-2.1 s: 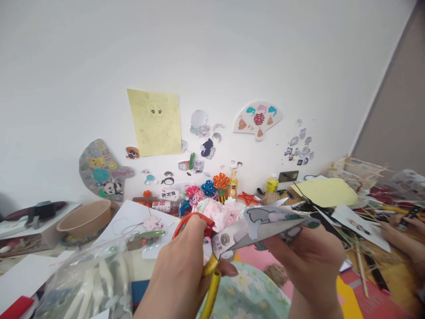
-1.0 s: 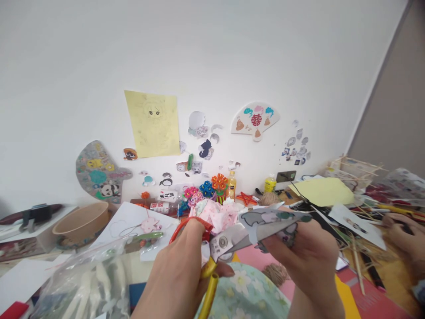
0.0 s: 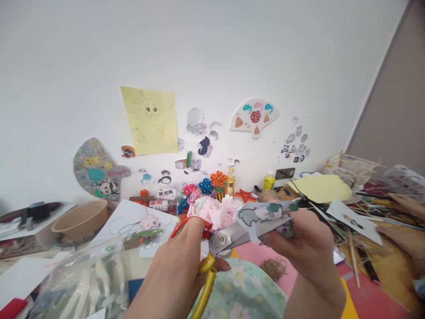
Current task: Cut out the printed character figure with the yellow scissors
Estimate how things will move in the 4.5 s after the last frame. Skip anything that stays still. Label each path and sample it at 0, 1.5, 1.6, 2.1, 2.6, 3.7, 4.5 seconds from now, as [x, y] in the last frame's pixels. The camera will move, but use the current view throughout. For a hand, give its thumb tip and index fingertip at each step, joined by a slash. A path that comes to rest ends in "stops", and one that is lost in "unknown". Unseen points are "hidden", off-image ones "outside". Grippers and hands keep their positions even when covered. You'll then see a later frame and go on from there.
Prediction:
scissors with yellow and red handles: [222, 239] [206, 211] [207, 209] [211, 212] [214, 213] [207, 208] [208, 210]
printed green character paper cutout: [267, 217] [237, 192] [237, 193] [246, 197] [254, 196] [235, 194] [239, 196]
left hand: [206, 254]/[202, 246] [207, 222]/[194, 221] [208, 222]/[195, 220] [212, 227]/[197, 218] [218, 227]/[198, 211] [214, 218]/[192, 206] [211, 220]/[192, 216]
right hand: [259, 222]/[268, 241] [234, 199]/[235, 207] [234, 199]/[233, 206] [240, 203]/[237, 209] [244, 204]/[249, 215] [228, 203]/[226, 212] [229, 204]/[230, 215]

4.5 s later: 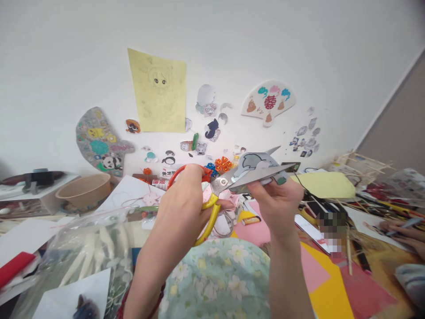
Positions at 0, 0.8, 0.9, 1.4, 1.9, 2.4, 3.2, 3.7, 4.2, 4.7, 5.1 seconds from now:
scissors with yellow and red handles: [222, 183] [225, 185] [225, 185] [226, 186] [226, 186] [224, 183] [213, 177] [197, 180] [175, 168] [185, 170] [177, 171]
printed green character paper cutout: [259, 168] [265, 172] [266, 172] [266, 172] [266, 172] [265, 167] [248, 162] [259, 158] [226, 165] [233, 171] [236, 177]
left hand: [225, 192]/[204, 187] [220, 194]/[207, 188] [220, 194]/[207, 189] [218, 195]/[208, 188] [218, 195]/[208, 190] [231, 198]/[208, 181] [220, 195]/[197, 171] [207, 193]/[185, 174] [210, 174]/[184, 168] [210, 179]/[179, 178] [208, 185]/[174, 178]
right hand: [247, 177]/[246, 188] [251, 181]/[249, 186] [251, 181]/[249, 188] [252, 181]/[251, 189] [253, 181]/[257, 195] [252, 178]/[257, 194] [240, 173]/[238, 189] [253, 168]/[247, 189] [225, 181]/[226, 197] [219, 184]/[222, 182] [243, 174]/[238, 175]

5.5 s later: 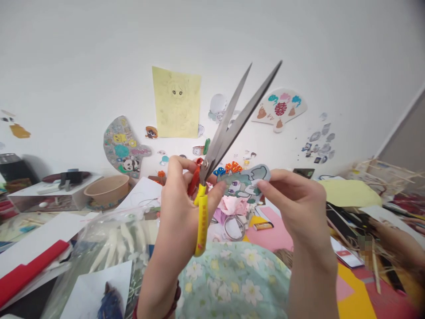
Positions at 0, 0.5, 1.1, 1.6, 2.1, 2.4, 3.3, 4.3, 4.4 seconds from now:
scissors with yellow and red handles: [206, 170] [240, 186] [236, 183] [232, 188] [234, 192] [235, 193] [237, 195] [241, 193] [241, 193]
printed green character paper cutout: [244, 183] [268, 160] [275, 160] [262, 173] [260, 180] [261, 181] [264, 186] [271, 184] [272, 183]
left hand: [225, 180]/[200, 175] [246, 196]/[216, 178] [245, 193]/[214, 176] [241, 200]/[213, 179] [242, 200]/[215, 186] [241, 201]/[215, 188] [240, 203]/[216, 191] [240, 202]/[221, 191] [239, 202]/[221, 192]
right hand: [257, 183]/[260, 187] [285, 168]/[286, 171] [295, 173]/[295, 173] [280, 184]/[283, 182] [279, 186]/[283, 189] [282, 185]/[285, 188] [288, 186]/[291, 191] [293, 187]/[297, 187] [293, 186]/[299, 188]

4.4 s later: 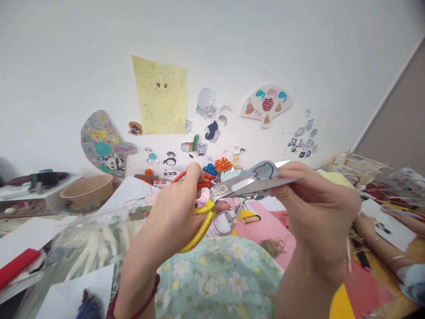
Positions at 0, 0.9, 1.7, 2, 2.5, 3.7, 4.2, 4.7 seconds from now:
scissors with yellow and red handles: [222, 189] [219, 181] [221, 185] [220, 180] [220, 182] [228, 180] [230, 182] [233, 184]
printed green character paper cutout: [250, 178] [242, 164] [242, 168] [243, 156] [244, 159] [262, 147] [265, 149] [266, 151]
left hand: [220, 198]/[202, 189] [223, 191]/[197, 183] [221, 193]/[196, 187] [218, 189]/[198, 179] [219, 192]/[196, 183] [227, 184]/[207, 182] [230, 186]/[208, 184] [231, 186]/[210, 186]
right hand: [270, 180]/[273, 181] [253, 179]/[258, 170] [264, 173]/[261, 179] [260, 172]/[257, 186] [258, 173]/[254, 180] [262, 169]/[256, 180] [266, 172]/[262, 184] [271, 173]/[267, 189]

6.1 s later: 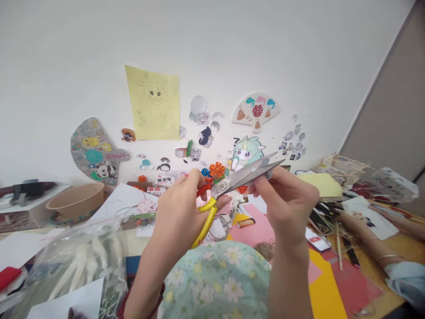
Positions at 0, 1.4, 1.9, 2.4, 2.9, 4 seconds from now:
scissors with yellow and red handles: [221, 186] [216, 192] [191, 174] [182, 169] [179, 172] [191, 176]
printed green character paper cutout: [248, 158] [240, 170] [229, 173] [227, 186] [217, 193] [217, 178]
left hand: [222, 192]/[201, 192] [226, 201]/[204, 204] [197, 179]/[182, 186] [193, 172]/[181, 170] [202, 182]/[198, 172] [201, 177]/[186, 172]
right hand: [255, 175]/[254, 191] [243, 174]/[247, 190] [238, 178]/[245, 193] [236, 195]/[245, 206] [226, 199]/[234, 204] [225, 176]/[225, 176]

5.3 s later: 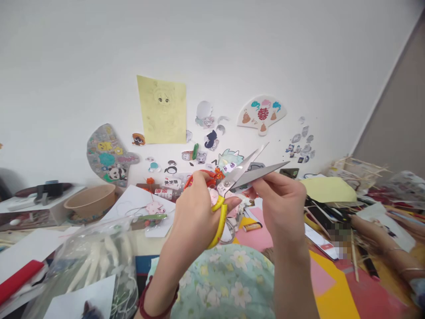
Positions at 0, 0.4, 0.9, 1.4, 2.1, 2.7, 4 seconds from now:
scissors with yellow and red handles: [226, 184] [225, 184] [225, 183] [225, 183] [230, 185] [231, 186] [235, 189]
left hand: [235, 195]/[211, 182] [232, 193]/[210, 182] [234, 192]/[210, 181] [235, 191]/[210, 182] [235, 192]/[215, 186] [233, 193]/[215, 187] [247, 200]/[219, 192]
right hand: [248, 176]/[246, 181] [243, 177]/[242, 182] [242, 176]/[241, 183] [243, 176]/[241, 183] [247, 176]/[243, 183] [248, 176]/[243, 183] [254, 184]/[257, 180]

